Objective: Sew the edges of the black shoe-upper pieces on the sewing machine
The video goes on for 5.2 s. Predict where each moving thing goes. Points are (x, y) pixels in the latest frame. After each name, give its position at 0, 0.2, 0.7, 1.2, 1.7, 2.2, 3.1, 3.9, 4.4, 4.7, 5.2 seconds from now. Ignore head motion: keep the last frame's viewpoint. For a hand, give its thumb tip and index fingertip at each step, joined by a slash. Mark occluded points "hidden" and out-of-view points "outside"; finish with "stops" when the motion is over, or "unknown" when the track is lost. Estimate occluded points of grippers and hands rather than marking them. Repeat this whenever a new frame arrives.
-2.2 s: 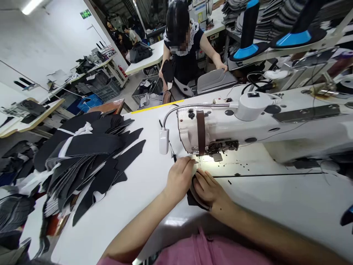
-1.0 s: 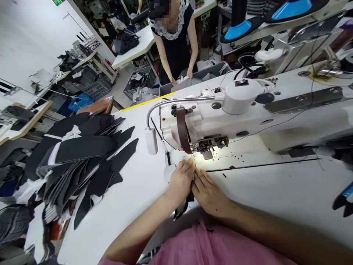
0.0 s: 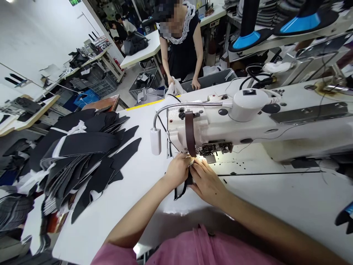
black shoe upper with pale lining: (179, 151) (178, 149) (174, 144) (172, 140) (153, 137) (158, 133) (175, 122) (173, 160) (172, 186) (41, 156) outside
left hand: (186, 165)/(192, 165) (187, 163)/(192, 164) (185, 161)/(191, 157) (183, 157)/(185, 158) (188, 166)/(191, 162) (190, 169)/(193, 164) (185, 163)/(190, 162) unknown
right hand: (190, 184)/(188, 170) (190, 182)/(188, 169) (209, 161)/(208, 159) (192, 170)/(186, 168) (201, 171)/(195, 173) (200, 174)/(198, 176) (207, 173)/(204, 174) unknown

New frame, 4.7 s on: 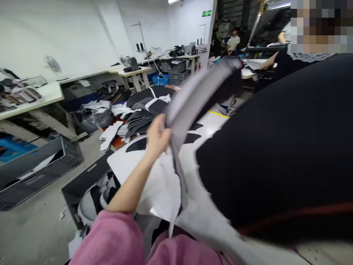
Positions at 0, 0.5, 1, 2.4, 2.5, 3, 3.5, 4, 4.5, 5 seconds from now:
black shoe upper with pale lining: (190, 107) (77, 179) (77, 179) hidden hidden hidden hidden hidden hidden hidden
black shoe upper with orange piping: hidden (182, 186) (191, 187) (202, 210) (205, 212) (211, 214) (211, 216) (209, 216) (213, 216) (212, 212)
long curved black lining piece: hidden (159, 139) (154, 129) (194, 161) (199, 163) (212, 163) (213, 163) (211, 164) (210, 165) (214, 168)
left hand: (166, 132)/(165, 119) (135, 141)/(134, 138) (143, 134)/(144, 131) (225, 189)/(240, 188) (226, 194)/(242, 194) (235, 195)/(245, 202) (241, 195)/(248, 202) (241, 196)/(246, 202) (245, 197)/(246, 199) (249, 197)/(245, 196)

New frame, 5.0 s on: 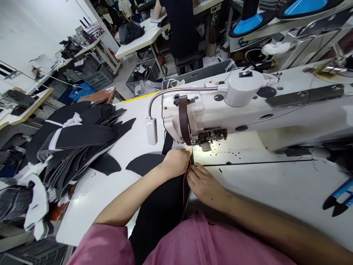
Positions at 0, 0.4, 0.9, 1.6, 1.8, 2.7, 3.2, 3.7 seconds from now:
black shoe upper with orange piping: (167, 197) (168, 193) (168, 186) (168, 175) (169, 164) (168, 149) (164, 139) (162, 137)
long curved black lining piece: (146, 163) (152, 163) (150, 162) (169, 146) (171, 143) (168, 130) (162, 121) (157, 120)
left hand: (188, 158)/(188, 158) (190, 161)/(188, 159) (187, 160)/(187, 158) (189, 159)/(188, 157) (186, 162)/(188, 156) (187, 155)/(188, 156) (180, 148)/(186, 149) (184, 146)/(185, 148)
right hand: (192, 180)/(188, 177) (190, 182)/(184, 173) (192, 179)/(187, 169) (193, 174)/(190, 172) (196, 176)/(190, 176) (186, 193)/(187, 168) (190, 192)/(182, 171) (177, 184)/(175, 158)

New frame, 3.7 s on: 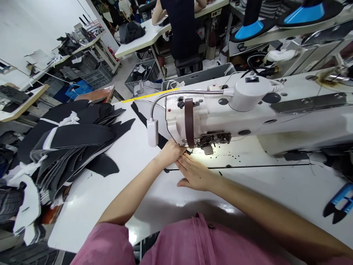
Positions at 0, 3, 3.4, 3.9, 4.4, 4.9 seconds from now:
black shoe upper with orange piping: (162, 138) (136, 195) (125, 178) (156, 178) (123, 208) (119, 208)
long curved black lining piece: (157, 121) (130, 187) (121, 173) (150, 157) (118, 204) (114, 206)
small black fabric piece with white backing: hidden (179, 170) (161, 165) (157, 172) (160, 181) (157, 180)
blue-handled scissors: (340, 199) (340, 199) (344, 202) (349, 204) (215, 168) (206, 169)
left hand: (184, 148)/(185, 150) (186, 177)/(183, 156) (160, 167)/(164, 164) (161, 170)/(160, 165) (163, 179)/(164, 176) (159, 173)/(159, 169)

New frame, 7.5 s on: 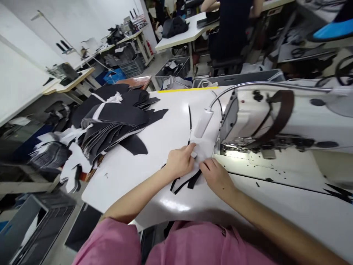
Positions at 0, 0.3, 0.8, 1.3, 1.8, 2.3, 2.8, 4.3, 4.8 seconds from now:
black shoe upper with orange piping: (201, 140) (203, 135) (208, 142) (209, 141) (210, 150) (209, 152) (210, 152) (209, 144) (209, 138)
long curved black lining piece: (199, 136) (198, 132) (201, 137) (202, 136) (204, 146) (203, 147) (202, 148) (202, 142) (202, 136)
small black fabric piece with white backing: (192, 156) (206, 175) (209, 174) (209, 171) (199, 148) (201, 152) (203, 162) (207, 163) (210, 160)
left hand: (192, 154)/(195, 146) (218, 148)/(211, 144) (220, 145)/(217, 144) (221, 146)/(217, 148) (204, 144)/(197, 137) (195, 156)/(202, 152) (224, 162)/(225, 161) (220, 158)/(223, 159) (218, 155)/(223, 156)
right hand: (206, 167)/(202, 169) (215, 172)/(210, 175) (224, 168)/(217, 163) (225, 169)/(218, 162) (224, 178)/(215, 169) (223, 178)/(215, 167) (222, 180)/(218, 169) (221, 175)/(219, 161) (220, 175)/(220, 157)

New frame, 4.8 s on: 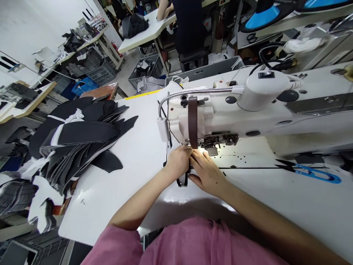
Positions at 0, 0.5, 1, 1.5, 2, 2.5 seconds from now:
black shoe upper with orange piping: (176, 140) (175, 136) (173, 131) (155, 133) (159, 126) (174, 116)
long curved black lining piece: (175, 137) (174, 133) (171, 127) (152, 130) (156, 124) (173, 113)
small black fabric piece with white backing: (179, 162) (181, 156) (178, 159) (177, 154) (182, 153) hidden
left hand: (185, 155)/(191, 155) (185, 154)/(191, 147) (183, 152)/(187, 152) (188, 163)/(191, 156) (193, 162)/(193, 158) (187, 155)/(189, 154)
right hand: (190, 174)/(187, 157) (216, 151)/(214, 146) (190, 161)/(184, 160) (201, 162)/(192, 161) (199, 165)/(196, 169) (190, 171)/(185, 163)

